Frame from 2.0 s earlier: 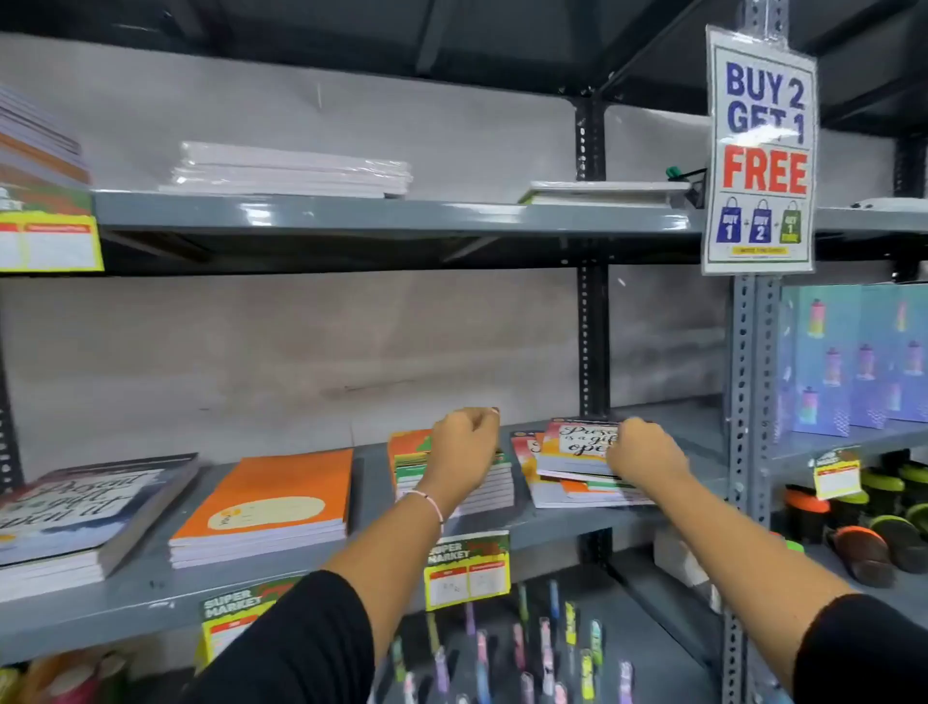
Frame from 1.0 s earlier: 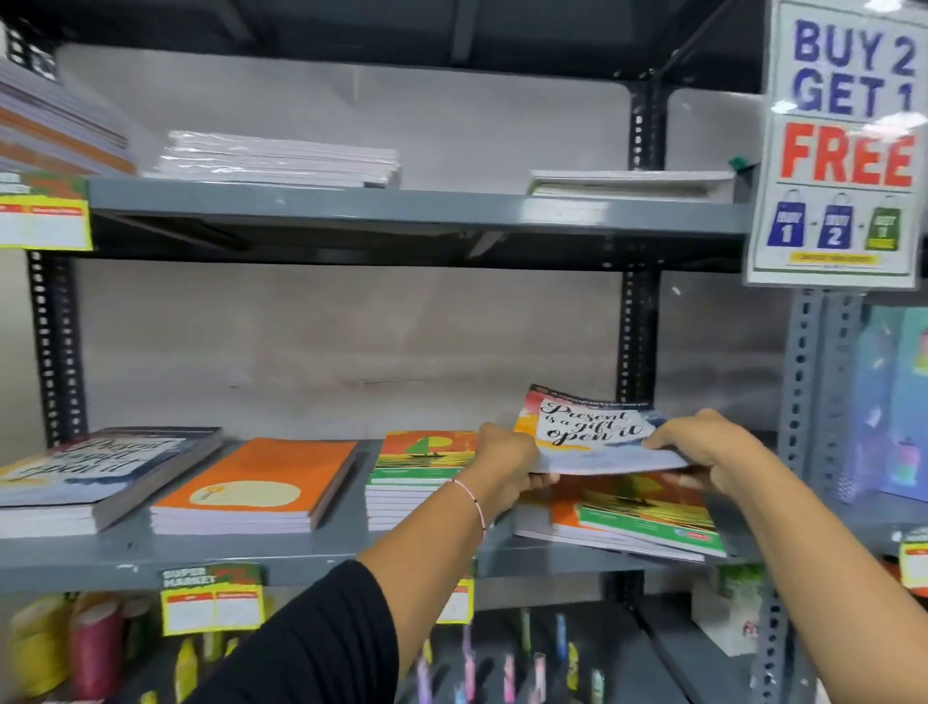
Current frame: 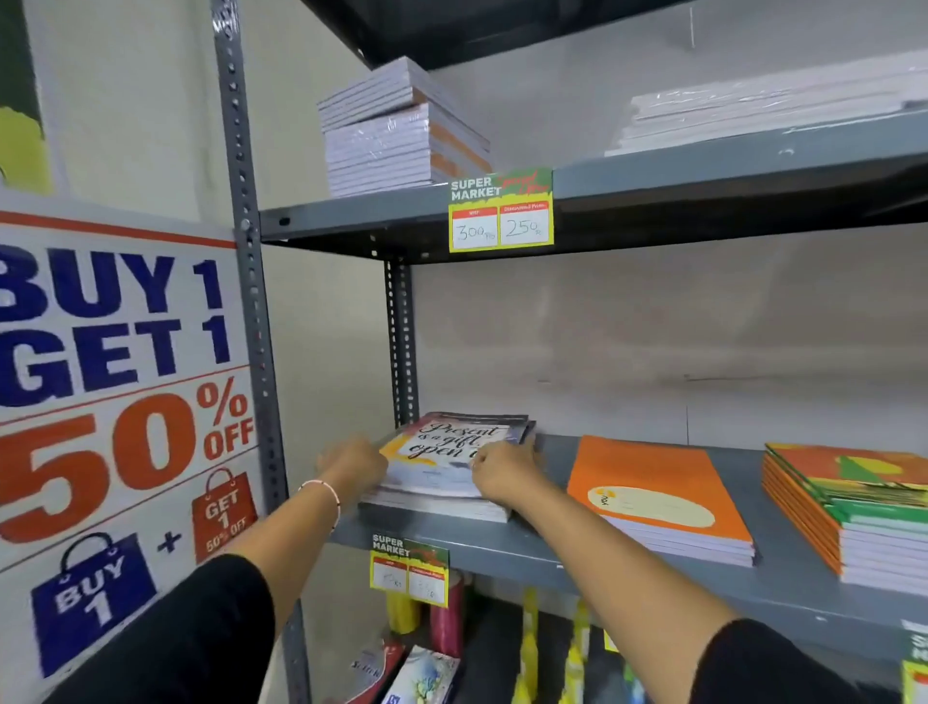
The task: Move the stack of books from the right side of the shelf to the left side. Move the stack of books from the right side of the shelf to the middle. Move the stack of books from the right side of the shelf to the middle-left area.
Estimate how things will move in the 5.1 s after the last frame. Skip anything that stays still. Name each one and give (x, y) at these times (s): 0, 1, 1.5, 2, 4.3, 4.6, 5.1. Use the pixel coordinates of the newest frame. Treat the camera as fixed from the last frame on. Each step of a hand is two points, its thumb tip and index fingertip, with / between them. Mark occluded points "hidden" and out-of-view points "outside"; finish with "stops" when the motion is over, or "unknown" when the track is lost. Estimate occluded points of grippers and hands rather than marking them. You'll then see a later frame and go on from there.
green and orange sailboat notebooks: outside outside outside (915, 473) (892, 478) stops
left hand: (369, 461)/(363, 461) outside outside (858, 476)/(842, 458) (581, 446)/(562, 456) (860, 405)/(866, 386) outside
right hand: (479, 466)/(474, 467) outside outside outside (727, 482)/(707, 482) outside outside

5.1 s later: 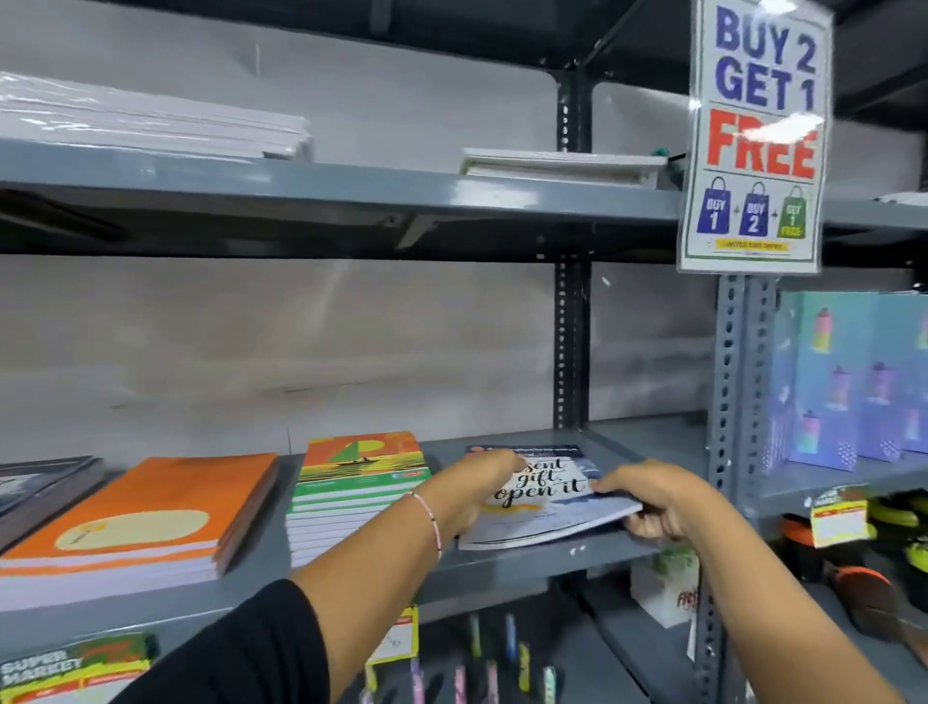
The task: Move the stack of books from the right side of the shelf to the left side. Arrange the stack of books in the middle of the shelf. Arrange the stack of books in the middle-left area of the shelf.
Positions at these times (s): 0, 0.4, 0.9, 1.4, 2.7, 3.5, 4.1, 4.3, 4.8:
green and orange sailboat notebooks: (361, 463) (361, 463) (361, 463) (361, 463) (374, 463) (373, 465) (376, 464) (390, 461) (390, 461)
"Present is a gift" notebooks: (541, 494) (550, 420) (199, 392) outside outside stops
left hand: (526, 463)/(503, 470) (496, 482)/(500, 475) (104, 450)/(79, 435) outside (308, 514)/(301, 479) (300, 509)/(295, 479) (303, 513)/(301, 483) (308, 513)/(300, 473) (17, 578)/(30, 538)
right hand: (598, 499)/(609, 501) (619, 418)/(600, 414) (300, 396)/(283, 397) outside (409, 508)/(418, 468) (417, 501)/(420, 475) (419, 502)/(421, 481) (420, 502)/(419, 483) (165, 561)/(173, 523)

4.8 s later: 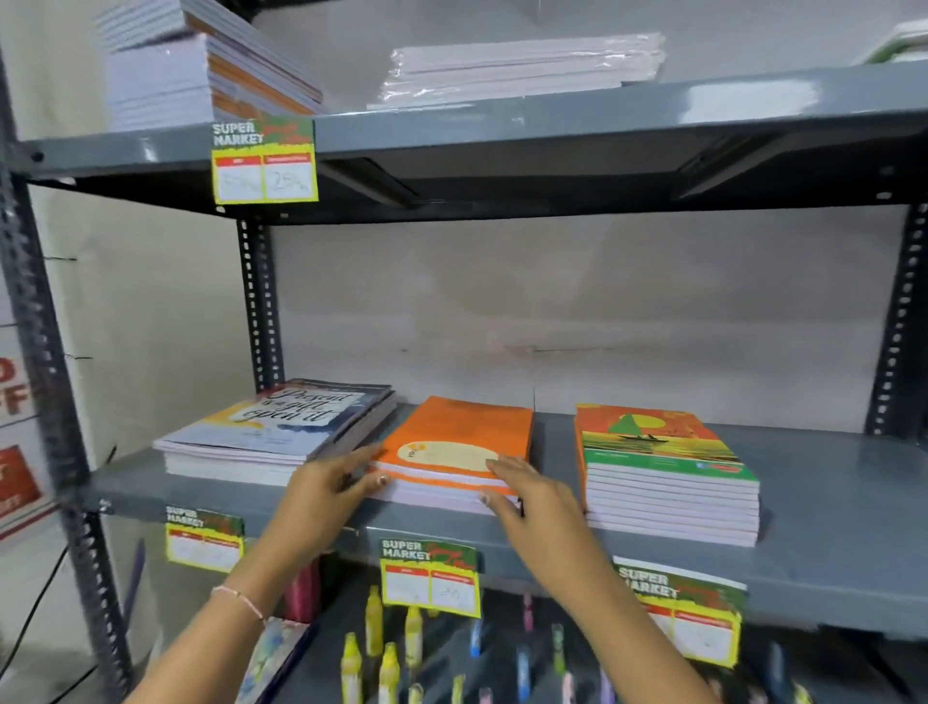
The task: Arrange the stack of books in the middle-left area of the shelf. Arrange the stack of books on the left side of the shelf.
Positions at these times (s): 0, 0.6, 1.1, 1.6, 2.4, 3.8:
left hand: (382, 475)/(384, 446) (366, 480)/(373, 459) (291, 470)/(288, 427) (168, 452)/(165, 432) stops
right hand: (484, 490)/(483, 458) (488, 494)/(484, 475) (435, 480)/(440, 457) (289, 460)/(292, 438) (290, 449)/(297, 436) (295, 456)/(311, 430)

